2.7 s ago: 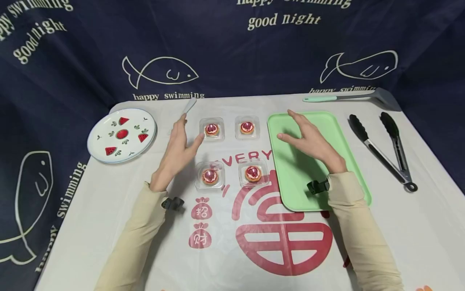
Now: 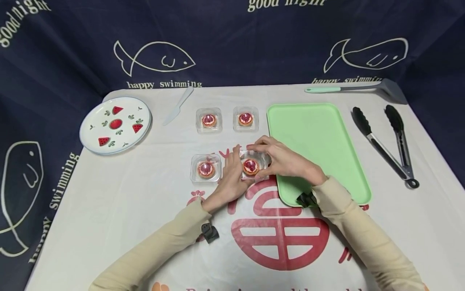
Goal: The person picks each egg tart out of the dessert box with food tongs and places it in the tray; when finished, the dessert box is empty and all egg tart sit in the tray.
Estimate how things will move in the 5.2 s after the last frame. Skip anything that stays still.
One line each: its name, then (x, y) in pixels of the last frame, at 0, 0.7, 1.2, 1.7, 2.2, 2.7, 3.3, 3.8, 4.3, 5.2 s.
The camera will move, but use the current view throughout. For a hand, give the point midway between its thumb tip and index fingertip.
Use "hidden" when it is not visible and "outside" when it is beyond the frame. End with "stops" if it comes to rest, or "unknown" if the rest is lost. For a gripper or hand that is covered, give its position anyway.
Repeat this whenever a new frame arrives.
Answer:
clear plastic dessert box: (252, 167) (251, 165) (251, 162) (250, 168) (250, 180) (251, 186) stops
left hand: (251, 163) (251, 162) (244, 158) (251, 166) (253, 190) (254, 200) (250, 192) (213, 151) (202, 167) (209, 165)
right hand: (255, 165) (255, 164) (261, 150) (260, 163) (259, 194) (257, 200) (256, 189) (232, 157) (216, 160) (219, 167)

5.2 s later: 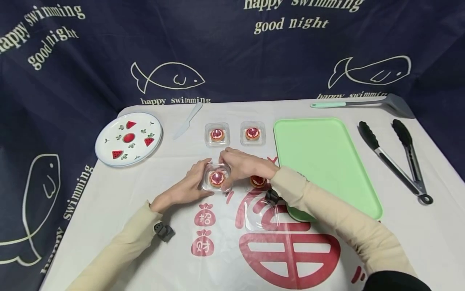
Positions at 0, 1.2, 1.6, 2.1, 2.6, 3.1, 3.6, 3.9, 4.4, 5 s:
clear plastic dessert box: (217, 178) (216, 176) (217, 176) (216, 174) (215, 175) (215, 182) (215, 197) (216, 198) stops
left hand: (216, 177) (216, 176) (215, 177) (216, 174) (214, 170) (214, 181) (216, 212) (214, 221) (215, 224) (237, 142)
right hand: (226, 179) (226, 177) (225, 177) (221, 169) (223, 169) (220, 185) (222, 208) (222, 215) (223, 208) (255, 132)

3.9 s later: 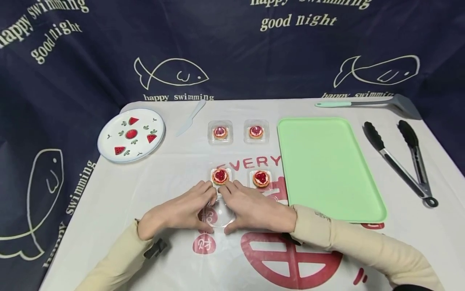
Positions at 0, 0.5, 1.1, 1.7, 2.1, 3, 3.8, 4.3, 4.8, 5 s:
clear plastic dessert box: (256, 132) (256, 132) (256, 132) (256, 132) (258, 133) (262, 129) (263, 126) (263, 123) (262, 129) (263, 134)
left hand: (217, 220) (218, 223) (241, 141) (248, 129) (256, 130) (261, 129) (261, 123) (260, 115) (261, 127) (260, 132)
right hand: (225, 214) (226, 207) (259, 131) (264, 125) (264, 130) (267, 129) (268, 125) (272, 116) (271, 128) (270, 135)

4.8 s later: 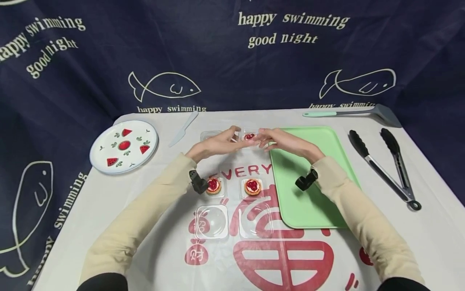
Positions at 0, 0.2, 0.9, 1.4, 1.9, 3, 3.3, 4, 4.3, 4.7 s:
clear plastic dessert box: (251, 138) (251, 143) (250, 151) (251, 150) (246, 153) stops
left hand: (251, 136) (249, 141) (248, 159) (248, 162) (239, 155) (210, 141) (212, 140) stops
right hand: (260, 137) (260, 143) (259, 158) (261, 159) (258, 144) (220, 134) (218, 139) stops

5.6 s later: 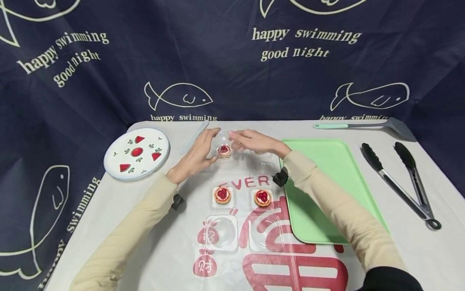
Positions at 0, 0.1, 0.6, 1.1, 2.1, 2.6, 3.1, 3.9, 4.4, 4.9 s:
clear plastic dessert box: (224, 145) (224, 146) (223, 158) (223, 161) (224, 160) stops
black and steel food tongs: (407, 184) (407, 184) (407, 184) (407, 184) (407, 184) (407, 184) (407, 184) (404, 178) (362, 149) (317, 176)
left hand: (222, 143) (223, 144) (219, 155) (219, 166) (217, 166) (248, 177) (264, 196) stops
right hand: (233, 138) (235, 140) (232, 156) (232, 164) (236, 159) (279, 141) (384, 136) (407, 185) (364, 153) (320, 176)

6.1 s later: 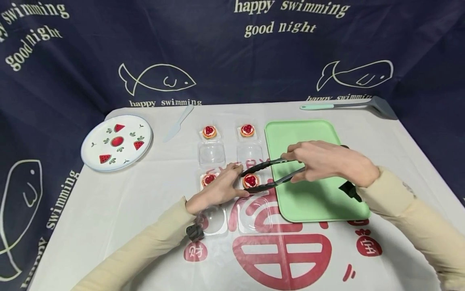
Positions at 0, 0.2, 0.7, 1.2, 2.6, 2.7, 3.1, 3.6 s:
egg tart with red topping: (251, 182) (251, 182) (260, 163) (291, 139) stops
black and steel food tongs: (291, 168) (291, 169) (303, 160) (329, 139) (323, 142) (320, 142) (304, 151) (272, 163)
left hand: (251, 185) (252, 184) (252, 183) (252, 183) (228, 168) (220, 167) (209, 177) (208, 181)
right hand: (292, 172) (292, 172) (307, 160) (335, 140) (331, 143) (328, 144) (310, 150) (277, 162)

